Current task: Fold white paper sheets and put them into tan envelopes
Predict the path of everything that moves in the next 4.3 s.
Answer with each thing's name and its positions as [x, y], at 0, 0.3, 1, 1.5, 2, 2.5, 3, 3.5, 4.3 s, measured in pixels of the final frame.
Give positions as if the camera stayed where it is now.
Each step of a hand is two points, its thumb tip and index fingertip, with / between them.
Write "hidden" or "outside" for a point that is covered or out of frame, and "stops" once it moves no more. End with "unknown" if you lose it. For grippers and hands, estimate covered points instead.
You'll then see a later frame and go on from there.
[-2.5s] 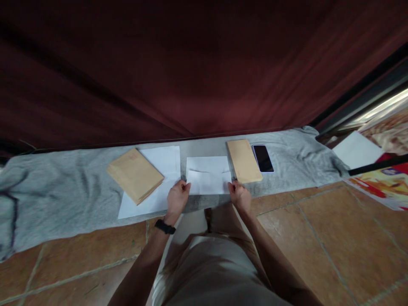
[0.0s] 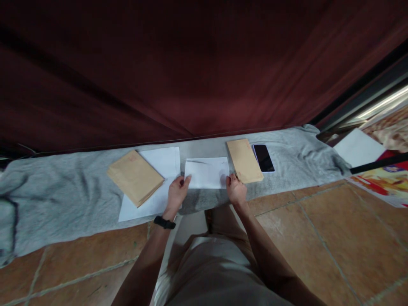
left hand: [189, 176]/[187, 186] [189, 179]/[185, 187] [188, 176]/[187, 182] [189, 176]/[186, 180] [189, 176]/[186, 179] [189, 175]/[186, 178] [190, 176]/[187, 172] [206, 187]/[208, 173] [193, 177]/[188, 168]
right hand: [228, 179]/[230, 180] [228, 177]/[230, 179] [228, 177]/[229, 176] [226, 178]/[230, 171] [215, 182]/[215, 175] [212, 183]/[211, 175] [212, 183]/[211, 174] [203, 180]/[200, 171] [216, 178]/[216, 168]

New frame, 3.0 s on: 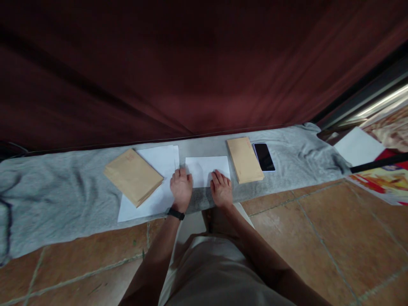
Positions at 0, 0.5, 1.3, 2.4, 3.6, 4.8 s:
left hand: [190, 176]/[187, 171] [206, 187]/[207, 172] [192, 177]/[188, 168] [211, 181]/[209, 170] [205, 176]/[203, 166] [201, 178]/[199, 167]
right hand: [212, 183]/[211, 173] [203, 179]/[200, 171] [216, 178]/[216, 167] [210, 183]/[207, 171] [211, 178]/[208, 169] [216, 175]/[217, 163]

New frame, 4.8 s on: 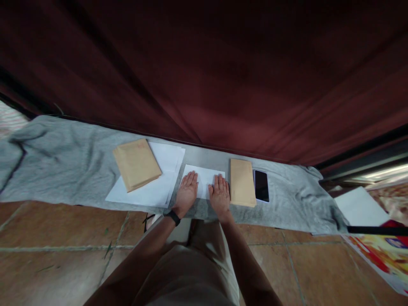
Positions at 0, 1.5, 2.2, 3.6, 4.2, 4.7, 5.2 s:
left hand: [196, 185]/[198, 175] [198, 187]/[196, 175] [197, 188]/[196, 176] [197, 188]/[196, 175] [204, 188]/[205, 176] [202, 183]/[201, 172] [196, 199]/[197, 186]
right hand: [211, 187]/[216, 176] [211, 186]/[216, 176] [204, 183]/[208, 173] [208, 195]/[214, 184] stops

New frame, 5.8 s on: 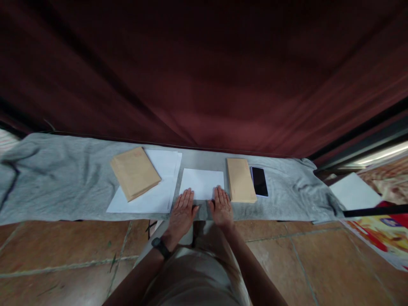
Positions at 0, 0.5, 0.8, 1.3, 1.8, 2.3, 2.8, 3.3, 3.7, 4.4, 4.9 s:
left hand: [196, 207]/[194, 193] [201, 203]/[209, 197] [204, 202]/[213, 194] [204, 194]/[208, 194] [190, 192]/[200, 190] [186, 197]/[200, 187] [183, 198]/[199, 186] [206, 210]/[207, 196] [198, 203]/[201, 191] [200, 200]/[199, 188] [209, 186]/[208, 176]
right hand: [210, 201]/[216, 189] [213, 202]/[216, 189] [219, 202]/[216, 190] [219, 203]/[218, 191] [226, 207]/[217, 191] [219, 209]/[210, 194] [219, 204]/[212, 190] [216, 206]/[212, 192] [198, 198]/[198, 186] [208, 200]/[212, 188] [208, 200]/[211, 188]

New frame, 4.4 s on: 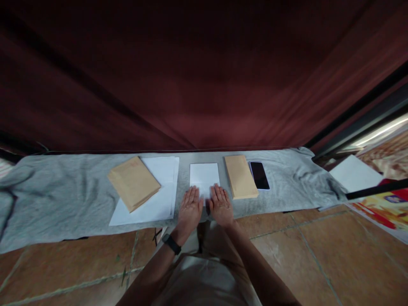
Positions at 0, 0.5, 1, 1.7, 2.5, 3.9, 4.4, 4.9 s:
left hand: [202, 202]/[200, 190] [209, 187]/[208, 177] [198, 177]/[196, 168] [202, 214]/[202, 199] [204, 209]/[202, 195] [202, 209]/[204, 197] [197, 202]/[193, 191] [197, 197]/[194, 192]
right hand: [210, 201]/[212, 188] [209, 200]/[211, 188] [210, 200]/[211, 188] [207, 201]/[208, 188] [211, 208]/[213, 194] [209, 175]/[211, 166] [210, 200]/[209, 189] [205, 209]/[206, 192]

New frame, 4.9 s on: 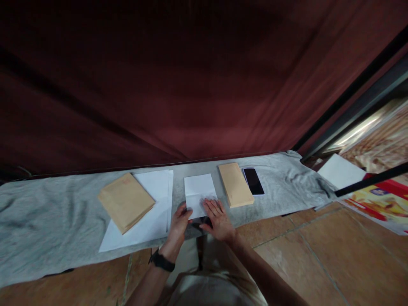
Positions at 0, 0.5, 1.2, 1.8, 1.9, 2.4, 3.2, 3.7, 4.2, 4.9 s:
white paper sheet: [201, 196] [201, 181] [201, 195] stops
left hand: [194, 209]/[191, 204] [189, 198]/[192, 199] [191, 201]/[190, 189] [195, 199]/[193, 192] [207, 202]/[208, 194] [208, 195]/[211, 186] [213, 196]/[217, 188] [196, 187]/[196, 178] [199, 216]/[198, 202] [197, 216]/[192, 201]
right hand: [203, 222]/[203, 204] [217, 195]/[210, 192] [213, 218]/[207, 221] [203, 223]/[199, 212] [203, 223]/[200, 214] [202, 222]/[200, 210] [202, 222]/[199, 210] [202, 222]/[200, 209] [202, 212]/[199, 202] [208, 206]/[209, 194]

